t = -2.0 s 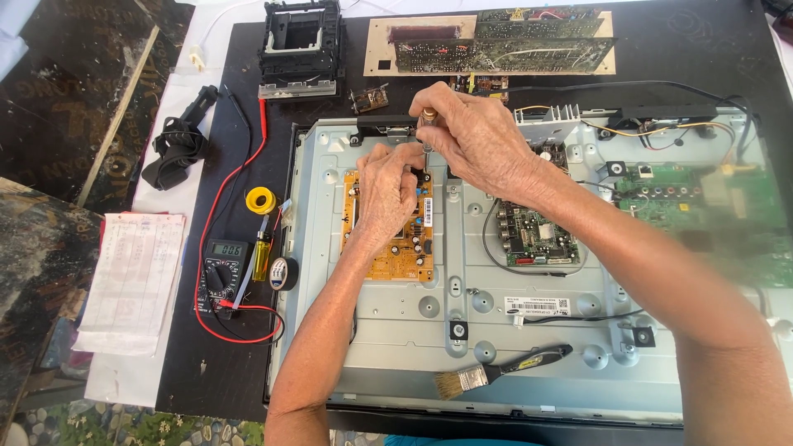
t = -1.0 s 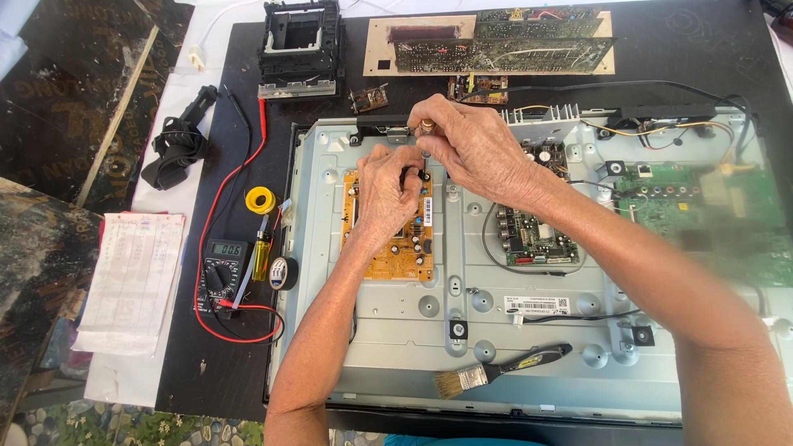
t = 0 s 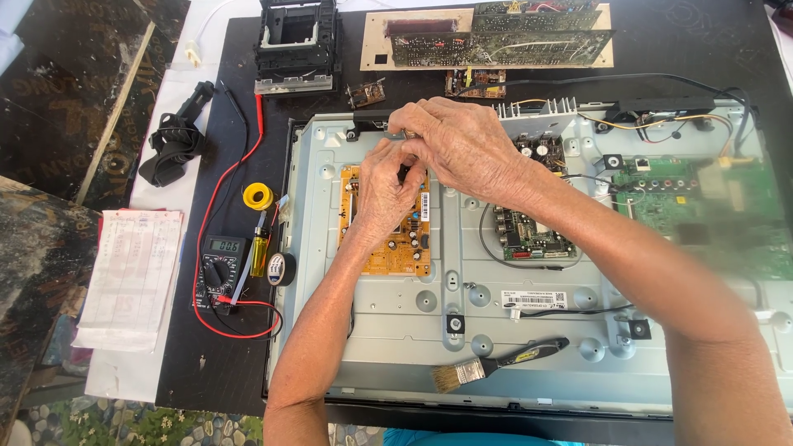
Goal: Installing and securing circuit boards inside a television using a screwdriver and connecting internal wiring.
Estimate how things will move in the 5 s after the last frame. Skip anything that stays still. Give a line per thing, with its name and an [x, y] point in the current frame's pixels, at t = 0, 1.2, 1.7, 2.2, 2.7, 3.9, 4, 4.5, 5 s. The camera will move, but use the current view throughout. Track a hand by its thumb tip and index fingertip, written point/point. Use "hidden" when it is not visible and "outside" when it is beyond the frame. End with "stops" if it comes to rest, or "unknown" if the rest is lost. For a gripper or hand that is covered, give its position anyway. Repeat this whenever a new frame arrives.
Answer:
clear-handled screwdriver with gold cap: [410, 136] [411, 132] [420, 129] [428, 126] [436, 123] [436, 135] [437, 139] [496, 148] [501, 278]
left hand: [422, 160]/[422, 161] [422, 156]/[416, 157] [419, 158]/[418, 151] [444, 151]/[422, 145] [437, 150]/[431, 146] [444, 159]/[436, 153] [439, 164]/[429, 154] [395, 221]/[397, 210] [441, 290]/[443, 282]
right hand: [404, 143]/[398, 132] [412, 136]/[399, 130] [417, 143]/[389, 148] [417, 122]/[432, 124] [420, 131]/[434, 121] [426, 133]/[420, 137] [423, 129]/[421, 132] [482, 154]/[472, 149] [498, 284]/[490, 269]

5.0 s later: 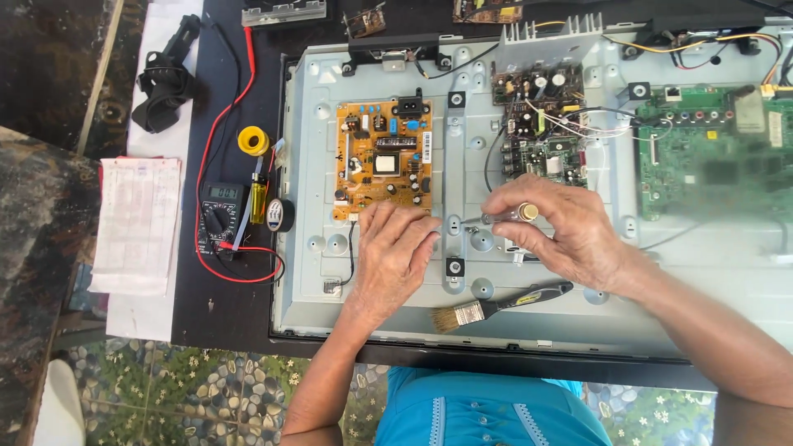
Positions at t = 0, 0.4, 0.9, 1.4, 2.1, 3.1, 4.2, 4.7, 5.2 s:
clear-handled screwdriver with gold cap: [501, 217] [512, 224] [514, 231] [521, 231] [525, 231] [519, 227] [482, 217] [396, 217] [338, 222]
left hand: [438, 232]/[440, 223] [447, 237]/[447, 231] [448, 241]/[448, 236] [448, 243]/[449, 239] [453, 237]/[454, 222] [462, 221]/[461, 218] [292, 253]/[288, 244] [317, 237]/[316, 226] [333, 221]/[331, 215]
right hand: [497, 224]/[489, 208] [506, 233]/[500, 217] [508, 236]/[505, 221] [512, 237]/[510, 221] [522, 240]/[520, 221] [516, 235]/[516, 217] [483, 230]/[478, 211] [392, 232]/[384, 212] [338, 230]/[320, 220]

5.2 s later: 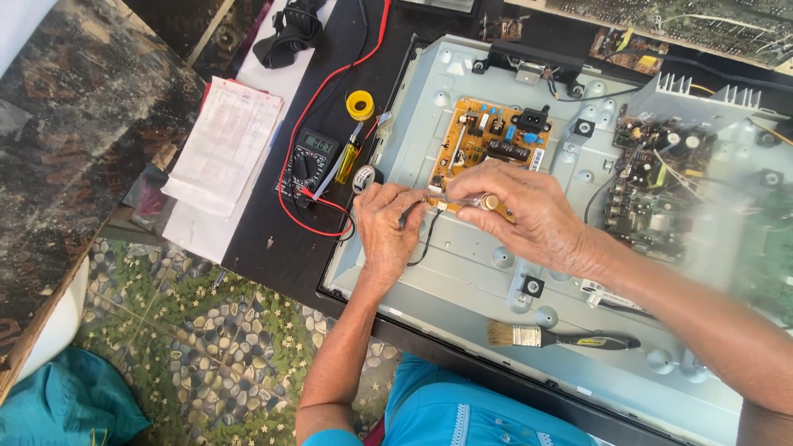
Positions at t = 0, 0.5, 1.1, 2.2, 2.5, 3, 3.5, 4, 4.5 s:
left hand: [426, 202]/[428, 196] [428, 202]/[427, 195] [425, 204]/[425, 198] [428, 201]/[427, 203] [429, 201]/[421, 204] [423, 202]/[413, 215] [420, 207]/[403, 218] [417, 209]/[399, 228] [413, 213]/[404, 213]
right hand: [458, 208]/[448, 194] [450, 215]/[442, 201] [450, 213]/[442, 200] [444, 171]/[430, 145] [427, 176]/[415, 160] [435, 174]/[423, 173] [430, 177]/[415, 183] [406, 188]/[402, 179] [421, 170]/[406, 175]

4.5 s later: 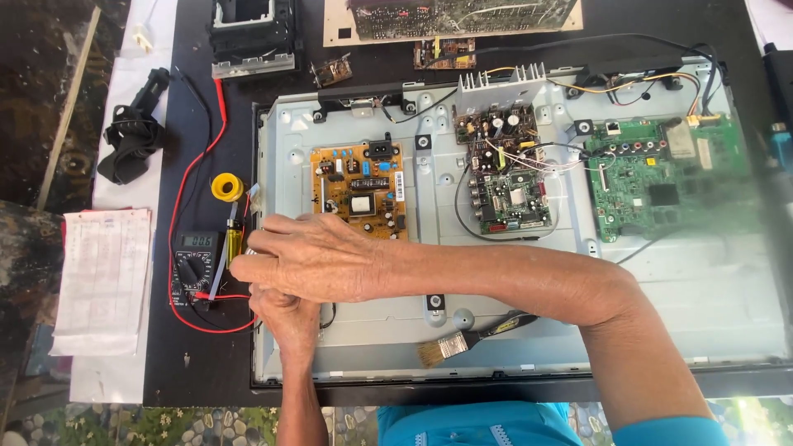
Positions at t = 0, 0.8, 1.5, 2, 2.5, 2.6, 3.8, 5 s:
left hand: [314, 274]/[305, 277] [316, 273]/[302, 279] [314, 269]/[303, 284] [312, 291]/[303, 300] [304, 303]/[295, 308] [306, 305]/[297, 310] [319, 269]/[306, 268] [317, 263]/[308, 268]
right hand: [287, 244]/[274, 255] [262, 281]/[258, 276] [301, 256]/[289, 257] [276, 252]/[259, 257] [287, 265]/[272, 261] [272, 282]/[265, 279] [260, 275]/[261, 266] [267, 270]/[262, 261]

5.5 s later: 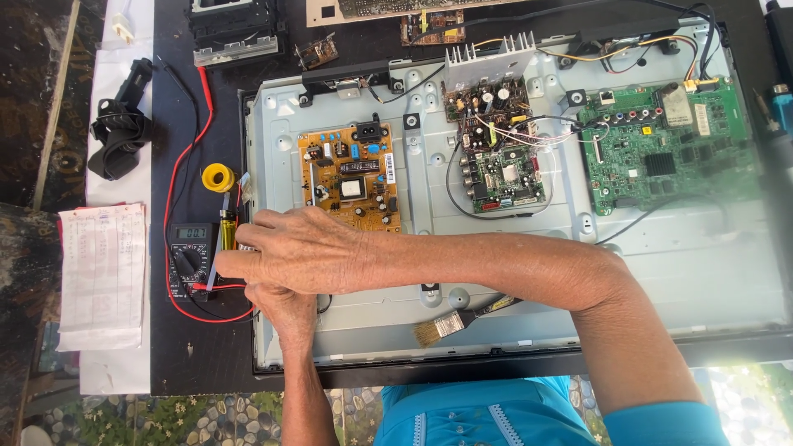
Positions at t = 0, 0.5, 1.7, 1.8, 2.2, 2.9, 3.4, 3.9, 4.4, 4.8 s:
clear-handled screwdriver with gold cap: hidden hidden hidden hidden hidden hidden hidden hidden [286, 253] [406, 234]
left hand: [309, 257]/[300, 259] [305, 259]/[299, 261] [298, 248]/[297, 258] [299, 251]/[297, 267] [303, 250]/[297, 255] [303, 251]/[296, 256] [310, 249]/[289, 248] [287, 260]/[279, 254] [285, 269]/[295, 252] [289, 269]/[301, 250]
right hand: [289, 240]/[276, 250] [282, 262]/[256, 275] [258, 266]/[250, 266] [257, 272]/[250, 266] [245, 260]/[243, 245] [244, 265]/[250, 243] [246, 259]/[249, 254] [239, 274]/[243, 259] [272, 265]/[286, 245] [396, 249]/[396, 226]

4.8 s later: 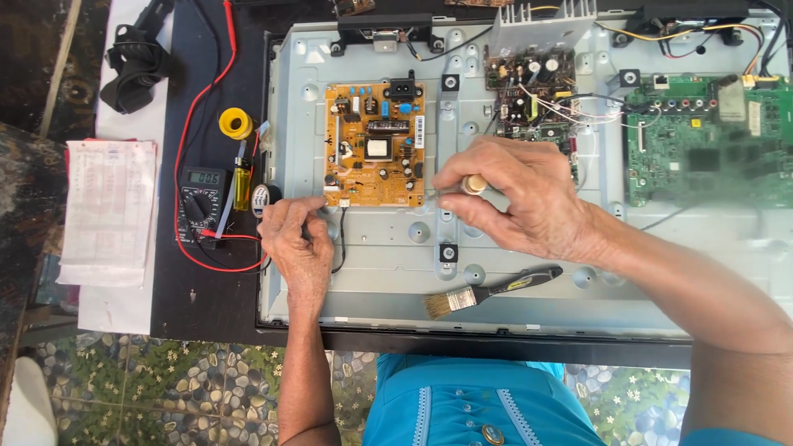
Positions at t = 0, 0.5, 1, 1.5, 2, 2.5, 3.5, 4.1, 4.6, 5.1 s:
clear-handled screwdriver with gold cap: [451, 188] [493, 206] [497, 203] [504, 199] [473, 179] [466, 182] [461, 183] [459, 184] [457, 190] [459, 203]
left hand: [309, 221]/[324, 203] [424, 225]/[434, 220] [429, 220]/[435, 220] [418, 214]/[425, 210] [406, 214]/[409, 203] [411, 213]/[412, 206] [417, 211]/[418, 205] [420, 206]/[419, 202] stops
right hand: [439, 203]/[441, 179] [477, 210]/[482, 199] [482, 205]/[485, 196] [490, 198]/[492, 189] [473, 180]/[477, 164] [468, 182]/[471, 166] [465, 182]/[468, 167] [461, 184]/[464, 169] [455, 193]/[454, 177] [456, 211]/[449, 196]

